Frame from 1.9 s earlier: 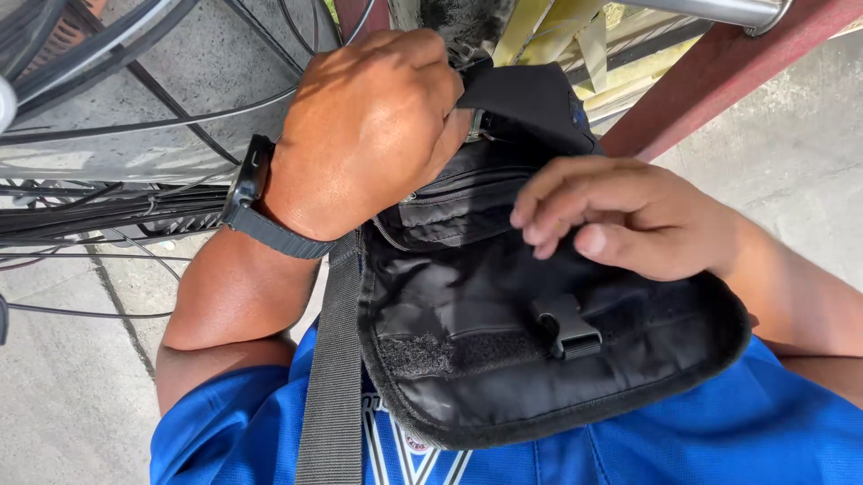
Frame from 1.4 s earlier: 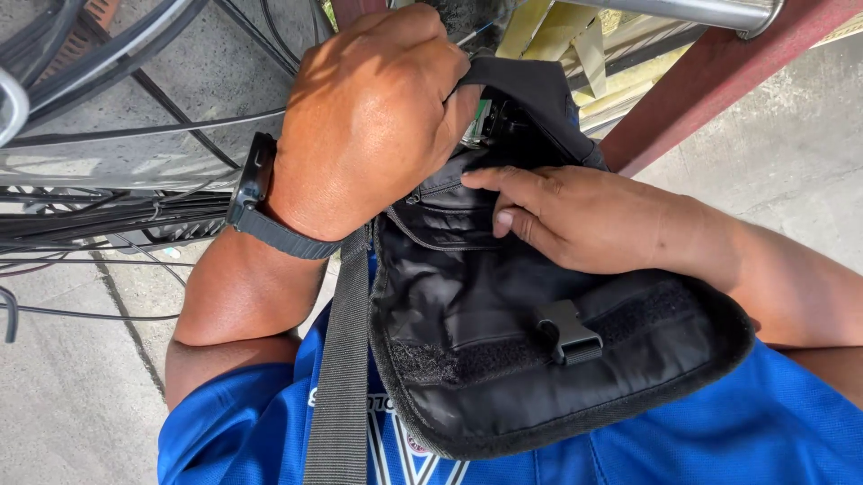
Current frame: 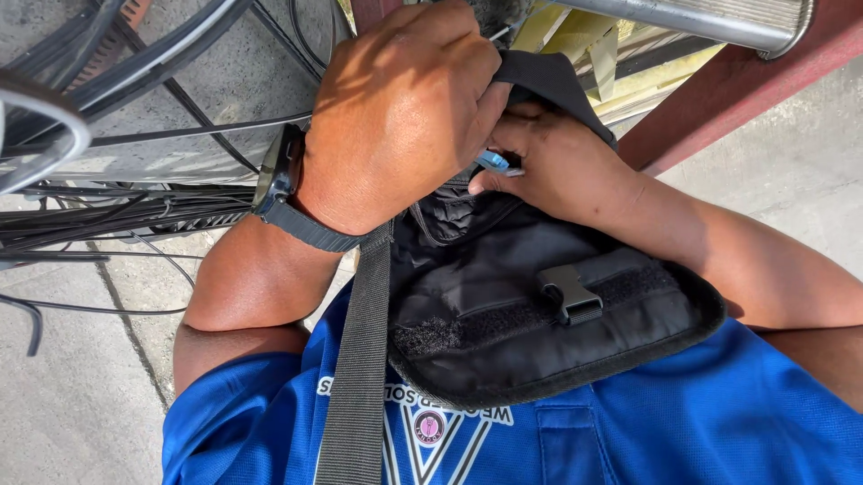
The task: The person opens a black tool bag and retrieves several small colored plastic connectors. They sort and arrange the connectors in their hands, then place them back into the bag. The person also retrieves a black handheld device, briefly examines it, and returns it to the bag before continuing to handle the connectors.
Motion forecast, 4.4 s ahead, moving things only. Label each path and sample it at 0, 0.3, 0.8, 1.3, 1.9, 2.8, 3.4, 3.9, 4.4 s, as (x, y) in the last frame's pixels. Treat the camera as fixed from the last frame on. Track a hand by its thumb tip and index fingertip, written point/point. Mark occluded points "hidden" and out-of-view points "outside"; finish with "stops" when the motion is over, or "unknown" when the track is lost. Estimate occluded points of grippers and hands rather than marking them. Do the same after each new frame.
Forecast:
black tool bag: (539, 263) (543, 257) (544, 258) (544, 258) (539, 255) (534, 247) (557, 248) (533, 261) (533, 261)
blue plastic fiber guide: (492, 160) (492, 166) (500, 161) (491, 182) hidden hidden hidden hidden hidden
mint green fiber holder with black tip: hidden hidden hidden hidden hidden hidden (564, 83) (502, 106) (343, 126)
black fiber cable with stripped end: (496, 35) (497, 34) (498, 35) (497, 35) (505, 32) (504, 35) hidden hidden (419, 97)
left hand: (494, 89)/(472, 80) (493, 88)/(471, 78) (485, 91)/(461, 87) (482, 92)/(463, 88) (508, 79)/(491, 76) (498, 94)/(475, 84) (558, 159)/(536, 45) (464, 153)/(511, 127) (297, 160)/(433, 64)
right hand: (476, 185)/(474, 146) (489, 192)/(477, 166) (515, 169)/(491, 144) (517, 202)/(506, 172) (524, 137)/(510, 99) (483, 149)/(504, 131) (597, 101)/(618, 31) (531, 103)/(492, 72) (680, 100)/(608, 76)

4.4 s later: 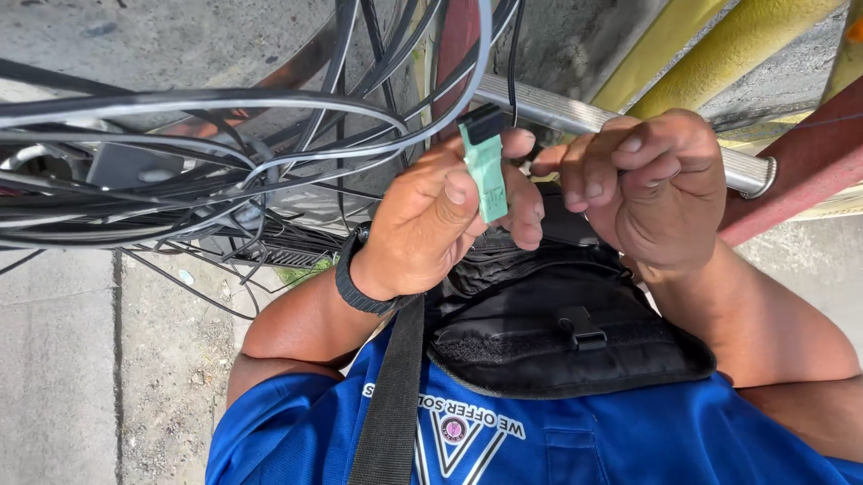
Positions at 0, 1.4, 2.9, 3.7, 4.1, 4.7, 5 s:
mint green fiber holder with black tip: (485, 167) (477, 134) (513, 163) (500, 168) (494, 167) (505, 176) (494, 180)
black fiber cable with stripped end: (526, 162) (546, 201) (537, 176) (528, 180) (519, 182) (525, 189) (522, 191)
left hand: (451, 181)/(525, 151) (462, 160)/(487, 99) (515, 188)/(526, 139) (513, 184)/(515, 140) (506, 174)/(515, 143) (508, 191)/(518, 152) (510, 189)/(512, 174)
right hand: (666, 181)/(632, 163) (550, 223)/(560, 213) (532, 189)/(544, 174) (520, 190)/(531, 167) (510, 194)/(525, 176) (521, 198)/(530, 176) (511, 204)/(522, 186)

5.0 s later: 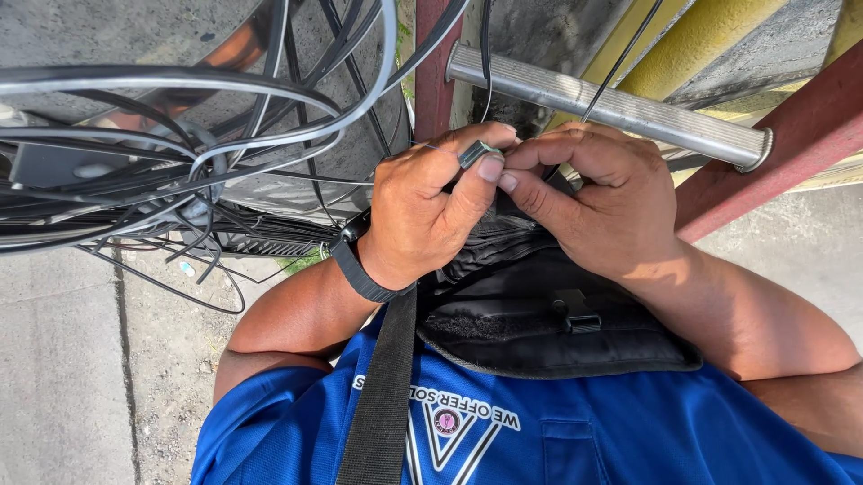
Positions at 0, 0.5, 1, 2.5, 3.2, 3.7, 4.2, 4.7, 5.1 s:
black tool bag: (542, 290) (542, 290) (542, 290) (542, 290) (542, 290) (542, 290) (542, 290) (542, 290) (559, 288)
mint green fiber holder with black tip: (480, 155) (480, 164) (486, 163) (426, 147) (522, 167) (537, 177) (525, 212) (515, 240) (515, 240)
black fiber cable with stripped end: (510, 166) (510, 179) (528, 182) (535, 178) (613, 185) (611, 155) (605, 151) (562, 180) (491, 136)
left hand: (497, 164)/(499, 148) (491, 167)/(500, 137) (489, 161)/(501, 127) (499, 164)/(442, 141) (523, 190)/(550, 161) (528, 194)/(561, 156) (495, 241)/(490, 239) (568, 209)/(585, 161) (502, 153)/(523, 146)
right hand: (499, 180)/(510, 161) (505, 191)/(517, 170) (529, 198)/(543, 181) (545, 199)/(559, 184) (618, 184)/(635, 176) (604, 173)/(597, 177) (596, 158)/(591, 156) (577, 197)/(621, 172) (550, 240)/(552, 203)

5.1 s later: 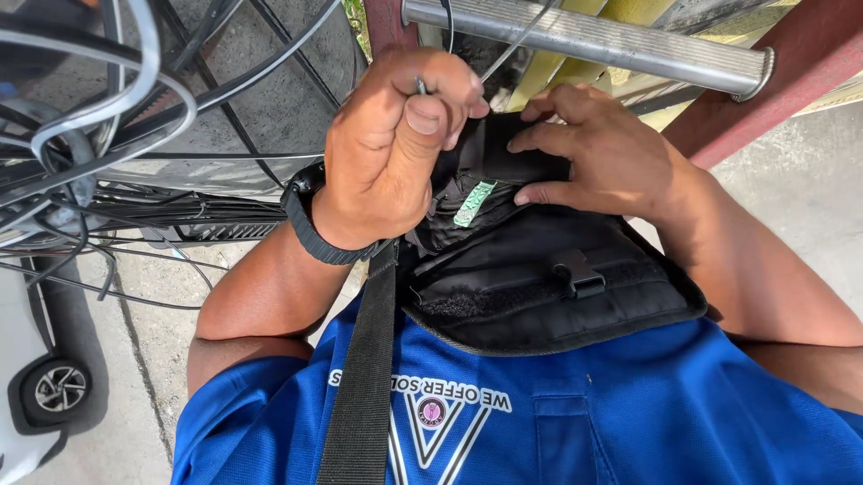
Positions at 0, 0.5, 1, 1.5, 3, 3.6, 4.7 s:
black tool bag: (539, 249) (539, 256) (534, 264) (537, 253) (535, 260) (535, 260) (530, 268)
blue plastic fiber guide: hidden hidden hidden hidden (527, 183) (521, 199) (547, 228)
black fiber cable with stripped end: (422, 89) (488, 113) (488, 80) (501, 58) (485, 80) (490, 84) (482, 144)
left hand: (435, 108)/(465, 96) (509, 190)/(493, 130) (482, 129)/(455, 132) (499, 110)/(478, 112) (476, 128)/(458, 126) (482, 130)/(460, 131) (473, 171)/(447, 168)
right hand: (526, 197)/(524, 155) (530, 119)/(519, 97) (499, 225)/(492, 199) (511, 188)/(496, 177) (498, 196)/(498, 193) (499, 222)/(514, 205) (511, 217)/(507, 198)

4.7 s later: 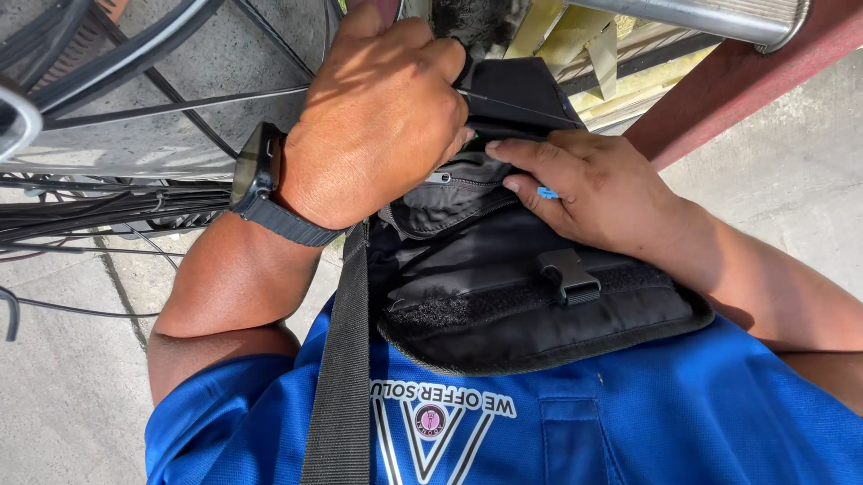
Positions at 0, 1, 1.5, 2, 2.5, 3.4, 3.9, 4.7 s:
blue plastic fiber guide: (547, 193) (564, 197) (571, 199) (567, 206) (534, 175) (568, 174) (590, 173) hidden
black fiber cable with stripped end: (472, 94) (479, 71) (476, 70) (469, 76) (479, 81) (478, 80) (477, 80) (483, 76)
green and white fiber connector: hidden hidden (497, 164) (492, 181) (496, 169) (515, 173) (547, 193) (508, 191)
left hand: (462, 128)/(431, 126) (461, 102)/(440, 116) (455, 100)/(440, 112) (462, 103)/(437, 117) (463, 114)/(440, 125) (465, 109)/(441, 122) (475, 111)/(445, 122) (474, 106)/(445, 120)
right hand: (507, 181)/(502, 158) (502, 197)/(465, 154) (552, 204)/(495, 179) (548, 211)/(499, 190) (498, 194)/(508, 173) (533, 187)/(511, 140) (548, 186)/(536, 178) (531, 202)/(506, 174)

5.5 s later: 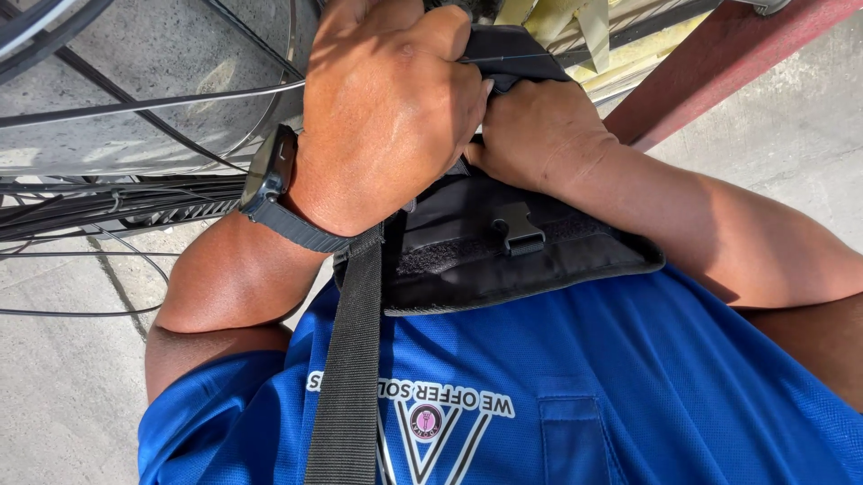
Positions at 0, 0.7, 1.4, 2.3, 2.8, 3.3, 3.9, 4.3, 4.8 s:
black tool bag: (506, 216) (516, 207) (534, 214) stops
blue plastic fiber guide: hidden hidden hidden (598, 157) (592, 164) (599, 147) (604, 149) (585, 163) (618, 160)
black fiber cable with stripped end: (483, 59) (460, 64) (472, 116) (489, 129) (493, 126) (496, 119) (488, 108) (485, 117) (490, 137)
green and white fiber connector: (541, 166) (573, 150) (586, 153) (624, 169) (617, 171) (627, 157) (625, 145) (600, 151) (640, 161)
green and white fiber connector: hidden (508, 145) (513, 143) (527, 155) (531, 150) (531, 145) (533, 138) (525, 143) (536, 164)
left hand: (451, 103)/(441, 106) (456, 101)/(430, 112) (493, 158)/(456, 148) (500, 177)/(509, 154) (508, 170)/(501, 153) (516, 175)/(516, 133) (516, 162)/(496, 141) (512, 171)/(502, 142) (515, 195)/(509, 156)
right hand: (468, 152)/(515, 139) (530, 157)/(510, 132) (526, 166)/(503, 149) (525, 174)/(526, 139) (523, 174)/(529, 141) (525, 172)/(544, 132) (537, 139)/(539, 121) (533, 151)/(540, 139) (552, 149)/(560, 111)

